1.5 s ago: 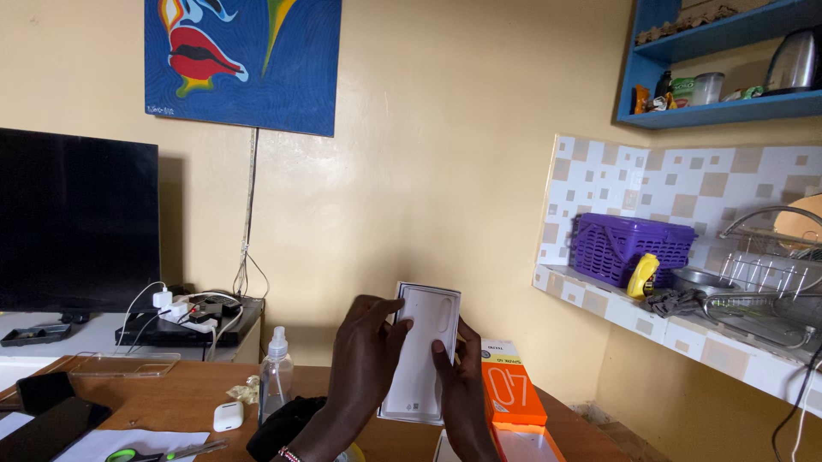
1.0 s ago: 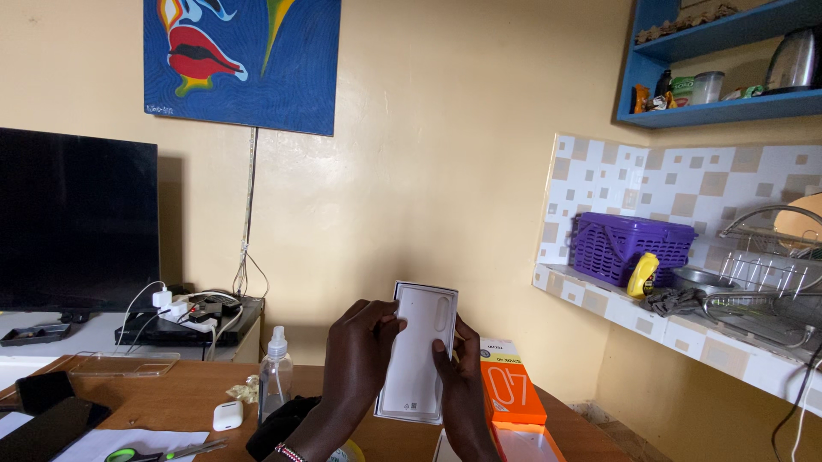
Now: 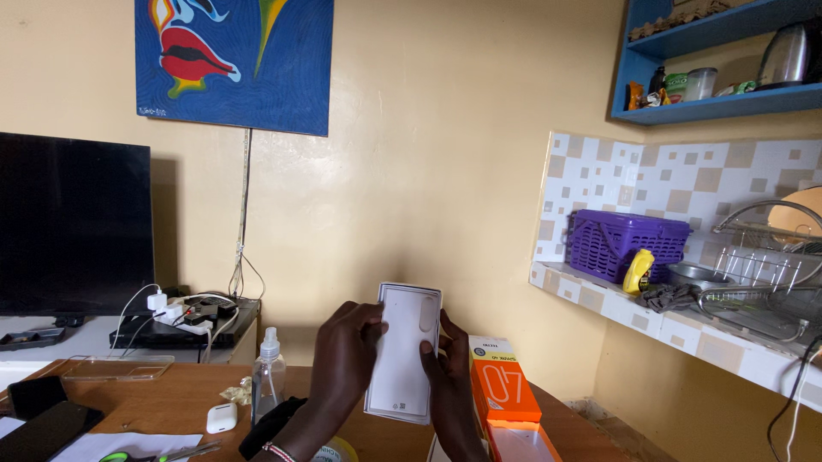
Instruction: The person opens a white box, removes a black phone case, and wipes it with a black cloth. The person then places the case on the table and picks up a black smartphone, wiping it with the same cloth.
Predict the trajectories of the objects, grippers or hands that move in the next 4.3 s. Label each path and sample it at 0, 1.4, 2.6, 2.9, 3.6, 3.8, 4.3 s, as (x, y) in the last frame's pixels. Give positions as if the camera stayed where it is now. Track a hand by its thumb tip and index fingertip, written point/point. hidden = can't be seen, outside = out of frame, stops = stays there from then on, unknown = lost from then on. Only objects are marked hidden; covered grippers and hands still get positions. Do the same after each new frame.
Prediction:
white phone box tray: (403, 353) (393, 349) (426, 343) (436, 337) (437, 349) (429, 355) (416, 322)
left hand: (380, 326)/(382, 309) (380, 308)/(376, 286) (413, 382)/(388, 301) (419, 381)/(391, 315) (388, 310)/(399, 321) (384, 311)/(386, 311) (389, 310)/(362, 306)
right hand: (425, 344)/(438, 317) (419, 341)/(429, 314) (446, 333)/(446, 312) (447, 334)/(450, 307) (463, 342)/(448, 347) (468, 336)/(444, 346) (448, 337)/(458, 321)

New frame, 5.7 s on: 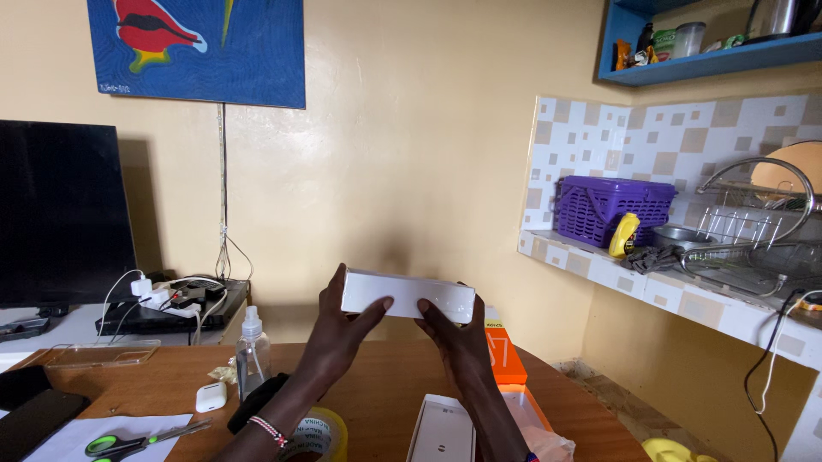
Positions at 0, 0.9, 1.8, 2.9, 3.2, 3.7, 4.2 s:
white phone box tray: (408, 296) (370, 282) (397, 296) (407, 289) (419, 284) (413, 291) (378, 289)
left hand: (387, 303)/(338, 269) (400, 310)/(303, 249) (345, 292)/(361, 285) (376, 300)/(360, 288) (362, 285)/(352, 279) (381, 311)/(355, 269) (328, 275)/(344, 267)
right hand: (427, 305)/(450, 284) (447, 298)/(458, 307) (414, 322)/(427, 291) (449, 303)/(457, 285) (466, 299)/(454, 297) (449, 304)/(451, 297) (423, 309)/(434, 291)

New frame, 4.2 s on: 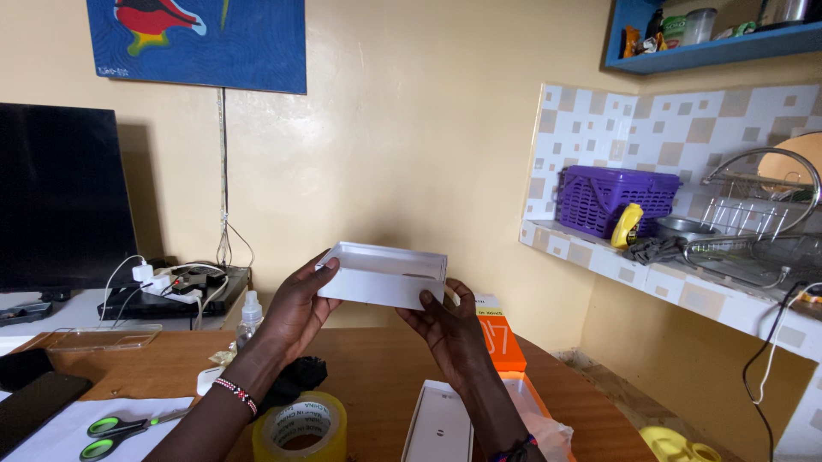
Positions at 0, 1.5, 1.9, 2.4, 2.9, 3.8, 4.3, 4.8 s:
white phone box tray: (383, 275) (397, 293) (405, 294) stops
black cloth: (297, 377) (308, 373) (231, 390) (16, 455) stops
left hand: (332, 260)/(347, 252) (303, 380)/(310, 357) (199, 359)/(184, 363) (298, 417)/(306, 413) (366, 454)/(363, 450) outside outside (364, 402)/(375, 399)
right hand: (428, 296)/(439, 278) (449, 294)/(441, 287) (452, 292)/(444, 288) (454, 289)/(442, 282) (451, 288)/(442, 282) (455, 287)/(445, 282) stops

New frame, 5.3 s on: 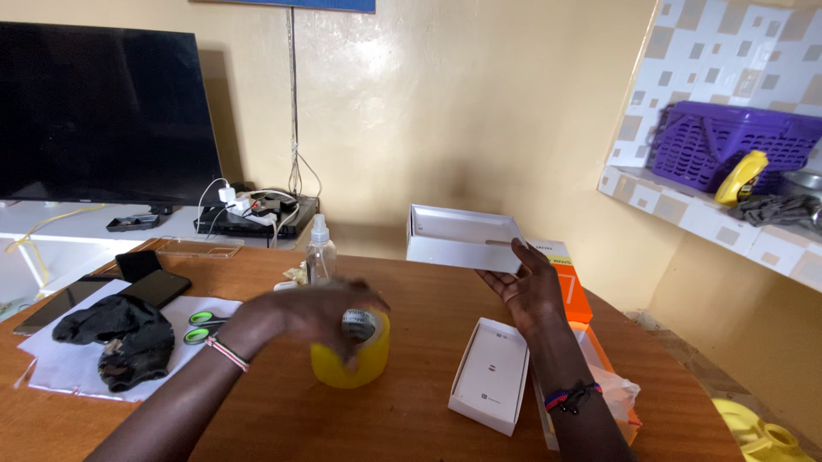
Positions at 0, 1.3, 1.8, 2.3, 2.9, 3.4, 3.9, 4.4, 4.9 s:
white phone box tray: (464, 239) (436, 243) (444, 266) (437, 284) (446, 328) stops
black cloth: (121, 336) (121, 336) (121, 336) (121, 336) (141, 340) (164, 330) (159, 336) (97, 354) (97, 354)
yellow tape roll: (349, 346) (375, 285) stops
black smartphone: (154, 289) (154, 289) (154, 289) (154, 289) (154, 289) (154, 289) (126, 268) (162, 140) (489, 204)
black phone case: hidden hidden hidden hidden hidden hidden (176, 271) (219, 146) (474, 200)
left hand: (351, 360)/(381, 310) (408, 266)/(367, 238) (416, 273)/(407, 271) (421, 281)/(407, 281) (166, 277)/(154, 278) (164, 290)/(139, 301) (167, 285)/(145, 282) (205, 144)/(205, 144) (464, 182)/(467, 193)
right hand: (516, 242)/(508, 241) (488, 252)/(506, 243) (464, 284)/(477, 257) (459, 289)/(460, 281) (445, 260)/(463, 263) (189, 283)/(195, 289) (176, 290)/(178, 284) (238, 152)/(262, 145) (485, 195)/(494, 177)

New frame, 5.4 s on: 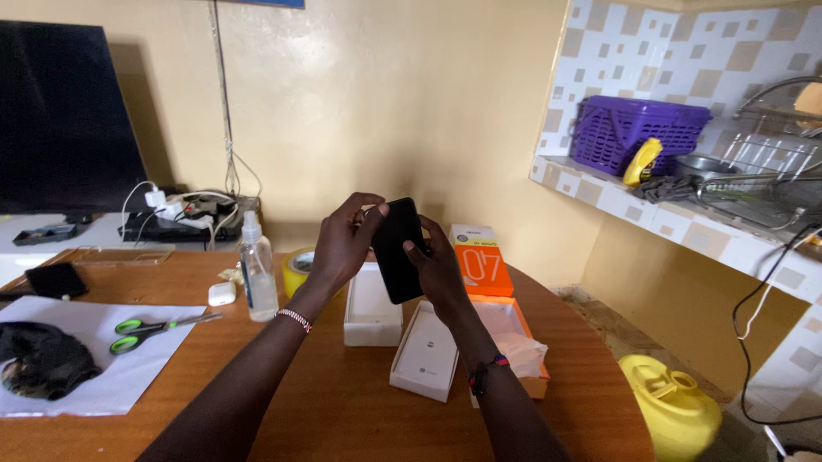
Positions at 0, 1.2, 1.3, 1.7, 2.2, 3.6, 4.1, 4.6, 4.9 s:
black smartphone: (399, 249) (379, 243) (387, 243) (398, 260) (319, 341) (188, 364) stops
black phone case: (399, 249) (377, 248) (382, 264) (333, 261) (289, 240) (361, 240) (417, 239) (407, 231) (414, 236)
clear spray bottle: (258, 269) (258, 269) (258, 269) (258, 269) (258, 269) (258, 269) (258, 269) (258, 269) (244, 254)
left hand: (384, 208)/(383, 207) (367, 211)/(368, 233) (365, 210)/(368, 229) (330, 192)/(325, 208) (309, 176)/(307, 182) (322, 204)/(328, 197) (382, 236)/(384, 218) (298, 234)/(244, 182) (295, 244)/(271, 181)
right hand: (405, 243)/(411, 219) (362, 271)/(390, 223) (371, 258)/(392, 226) (414, 216)/(397, 242) (281, 342)/(317, 315) (383, 259)/(383, 254) (400, 257)/(410, 238) (422, 225)/(398, 234) (432, 225)/(404, 229)

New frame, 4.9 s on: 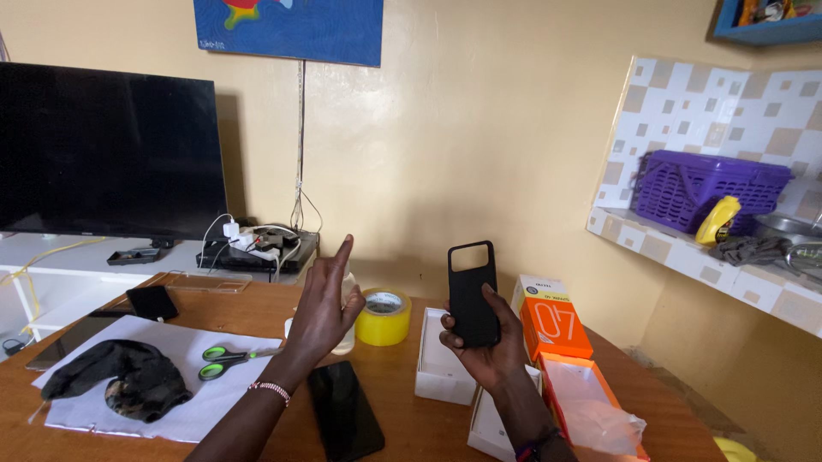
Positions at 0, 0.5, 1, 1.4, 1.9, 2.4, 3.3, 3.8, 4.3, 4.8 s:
black phone case: (473, 294) (383, 353) (420, 335) (459, 304) (453, 297) (452, 299) (488, 278) (483, 300) (474, 296) (486, 291)
clear spray bottle: (343, 312) (321, 321) (317, 329) (336, 323) (376, 328) (397, 343) (418, 363) (425, 362) stops
white cardboard box insert: (498, 416) (498, 416) (527, 413) (547, 415) stops
left hand: (358, 294)/(343, 235) (346, 282)/(316, 229) (363, 292)/(344, 233) (392, 314)/(383, 260) (404, 337)/(405, 293) (422, 351)/(426, 306) (428, 372)/(440, 322) (436, 378)/(447, 328) (433, 372)/(441, 323) (436, 377)/(445, 328)
right hand: (491, 284)/(462, 286) (373, 353)/(360, 352) (417, 327)/(415, 326) (478, 291)/(457, 279) (487, 281)/(443, 275) (486, 287)/(441, 279) (512, 284)/(501, 275) (515, 276)/(461, 274) (518, 282)/(466, 266) (533, 279)/(481, 260)

